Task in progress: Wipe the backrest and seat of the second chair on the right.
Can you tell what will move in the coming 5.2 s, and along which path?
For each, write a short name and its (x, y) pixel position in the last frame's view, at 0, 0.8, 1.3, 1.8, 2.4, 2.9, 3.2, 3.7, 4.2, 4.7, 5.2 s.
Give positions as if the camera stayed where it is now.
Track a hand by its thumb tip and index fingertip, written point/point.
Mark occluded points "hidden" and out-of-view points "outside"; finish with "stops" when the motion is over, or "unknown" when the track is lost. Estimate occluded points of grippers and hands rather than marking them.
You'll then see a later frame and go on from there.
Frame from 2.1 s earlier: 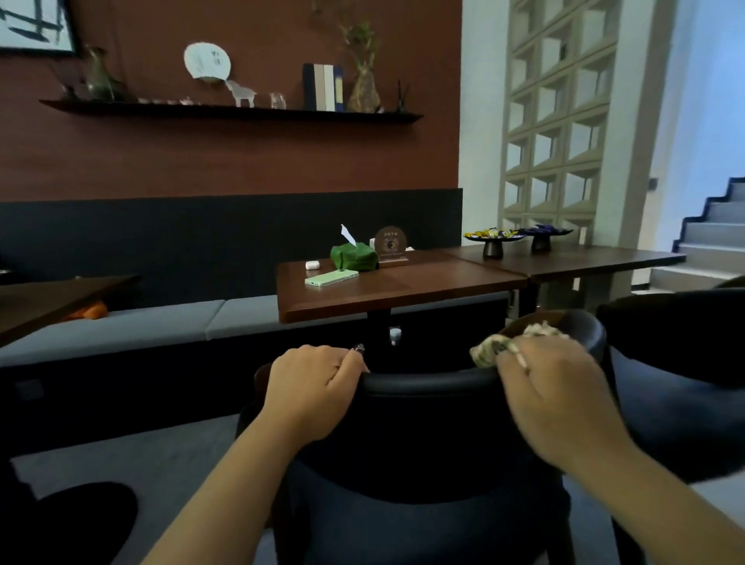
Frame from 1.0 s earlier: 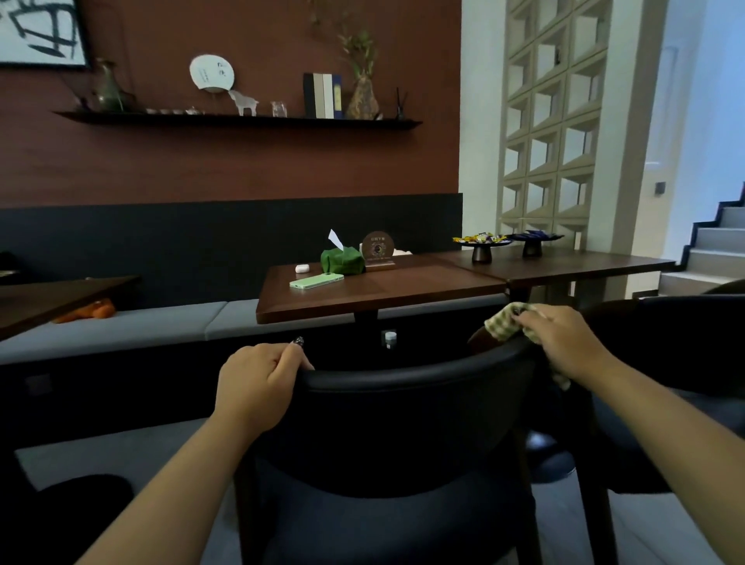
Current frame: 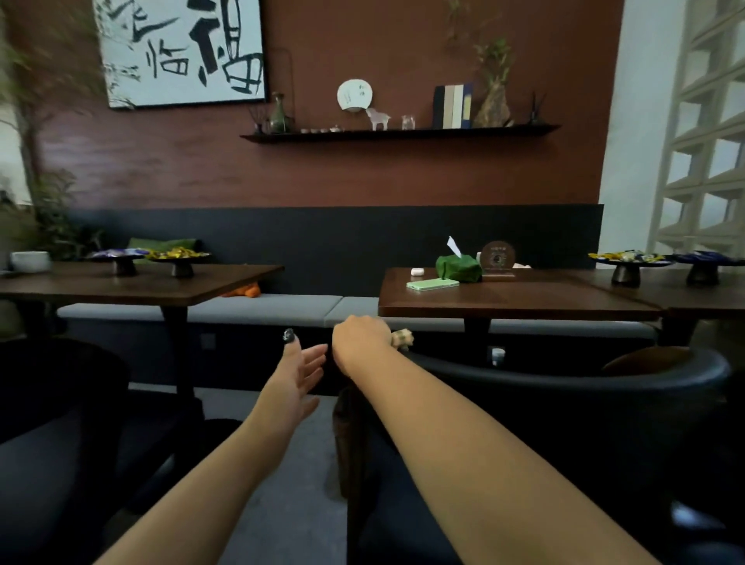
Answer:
checkered cleaning cloth: (399, 338) (695, 380) (723, 350) (712, 390) (679, 457) (697, 425) (671, 472) (715, 394) outside (716, 430) (677, 461)
left hand: (292, 334)/(328, 343) (660, 354)/(620, 318) (679, 391)/(620, 396) (679, 391)/(621, 395) (686, 395)/(622, 396) (687, 395)/(620, 393) (691, 397)/(618, 390) (694, 398)/(619, 389) (697, 401)/(616, 391) (685, 396)/(609, 389) (680, 379)/(608, 393)
right hand: (349, 339)/(346, 334) (670, 396)/(642, 357) (725, 385)/(721, 346) (705, 399)/(687, 372) (686, 432)/(667, 421) (686, 431)/(673, 414) (650, 479)/(681, 457) (708, 417)/(728, 385) outside (710, 451)/(715, 411) (659, 480)/(682, 458)

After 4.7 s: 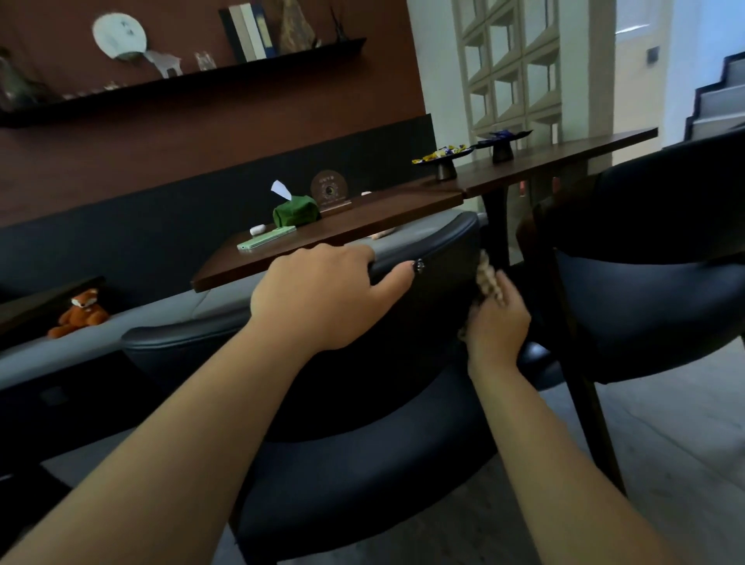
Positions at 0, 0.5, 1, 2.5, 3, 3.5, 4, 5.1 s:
checkered cleaning cloth: (488, 282) (468, 321) (453, 334) (328, 304) (343, 396) (283, 342) (334, 413) (176, 361)
left hand: (416, 263)/(374, 283) (406, 248)/(368, 287) (404, 248)/(369, 284) (245, 409)/(280, 390) (230, 408)/(278, 387) (244, 423)/(290, 399) (243, 428)/(300, 397) (237, 445)/(295, 403)
right hand: (487, 301)/(485, 266) (458, 344)/(473, 317) (448, 355)/(468, 307) (334, 340)/(306, 330) (356, 417)/(337, 417) (294, 376)/(277, 374) (340, 442)/(317, 435) (192, 408)/(174, 393)

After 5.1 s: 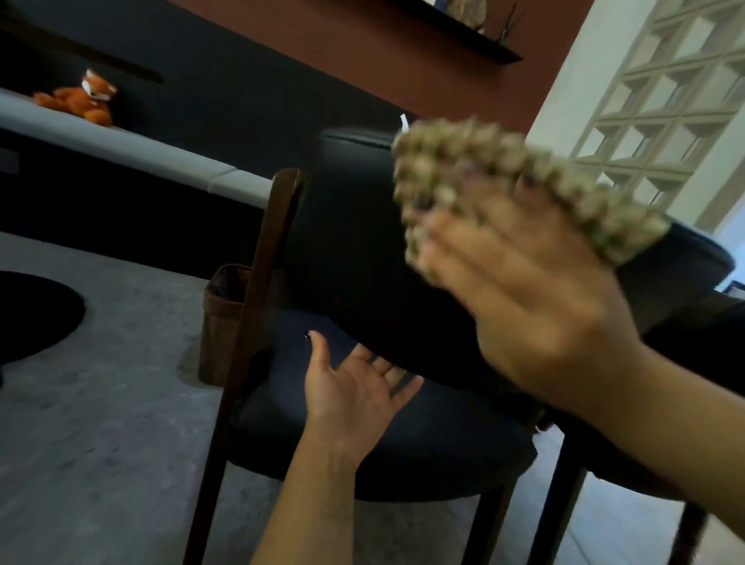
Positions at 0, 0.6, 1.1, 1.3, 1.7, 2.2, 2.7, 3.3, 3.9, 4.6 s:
checkered cleaning cloth: (506, 186) (406, 293) (377, 277) (365, 308) (397, 138) (336, 246) (314, 217) (321, 132) (283, 173) (260, 271)
left hand: (315, 329)/(393, 325) (289, 334)/(380, 325) (250, 320)/(349, 313) (252, 319)/(353, 316) (267, 310)/(347, 308) (246, 332)/(344, 311) (244, 333)/(348, 316) (247, 332)/(346, 312) (243, 346)/(335, 325) (170, 441)/(207, 413)
right hand: (466, 252)/(436, 223) (384, 340)/(362, 315) (350, 325)/(338, 288) (341, 353)/(330, 332) (347, 163)/(344, 135) (294, 292)/(296, 276) (277, 266)/(299, 267) (259, 193)/(278, 203) (238, 213)/(245, 215) (278, 301)/(255, 273)

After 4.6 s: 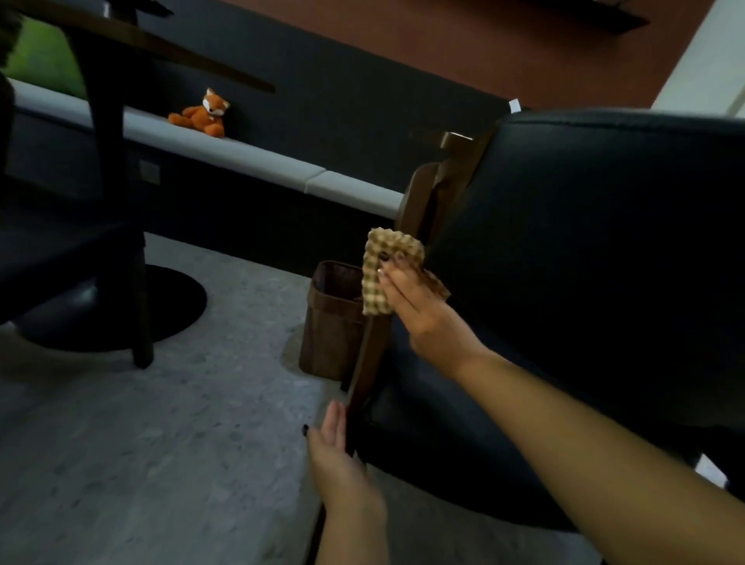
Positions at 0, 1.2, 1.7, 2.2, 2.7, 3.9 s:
checkered cleaning cloth: (392, 268) (365, 399) (402, 456) (493, 521) outside (636, 558)
left hand: (309, 429)/(335, 405) (320, 513)/(346, 478) (304, 494)/(323, 464) (414, 493)/(438, 483) outside/(475, 545) (496, 519)/(488, 503)
right hand: (409, 299)/(387, 270) (358, 455)/(361, 450) (430, 511)/(431, 499) (512, 518)/(514, 478) (525, 561)/(509, 515) (643, 555)/(633, 525)

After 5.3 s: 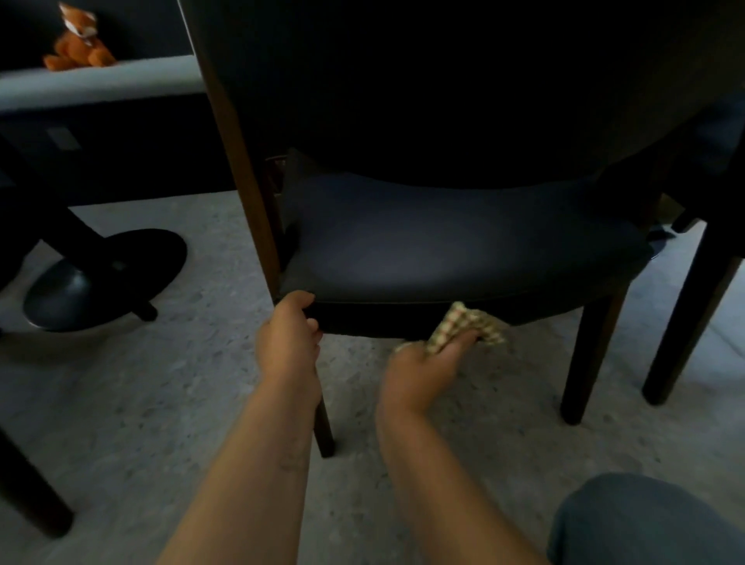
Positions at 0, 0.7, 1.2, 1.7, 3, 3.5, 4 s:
checkered cleaning cloth: (463, 327) (359, 300) (482, 304) (715, 211) (463, 267) (639, 215) (516, 263)
left hand: (310, 296)/(307, 301) (303, 295)/(309, 303) (349, 297)/(334, 314) (348, 297)/(341, 312) (356, 294)/(346, 307) (360, 296)/(354, 310) (360, 308)/(341, 319)
right hand: (425, 352)/(474, 332) (382, 339)/(350, 322) (502, 325)/(469, 318) (708, 250)/(741, 193) (480, 294)/(435, 279) (667, 253)/(640, 203) (513, 293)/(473, 263)

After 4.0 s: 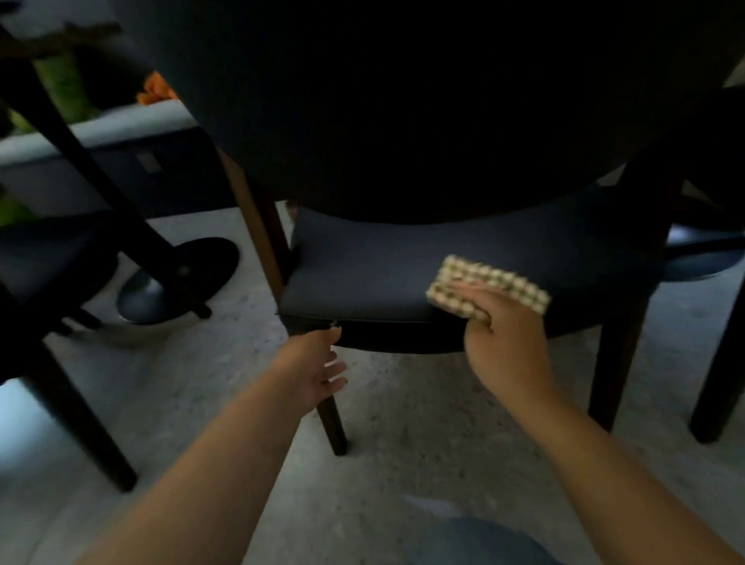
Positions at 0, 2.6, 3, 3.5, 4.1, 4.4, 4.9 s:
checkered cleaning cloth: (487, 289) (305, 175) (285, 217) (303, 225) (300, 176) (304, 182) (284, 241)
left hand: (343, 325)/(333, 333) (304, 174)/(320, 178) (272, 213)/(304, 214) (302, 230)/(324, 238) (302, 177)/(300, 183) (307, 183)/(325, 191) (290, 244)/(301, 244)

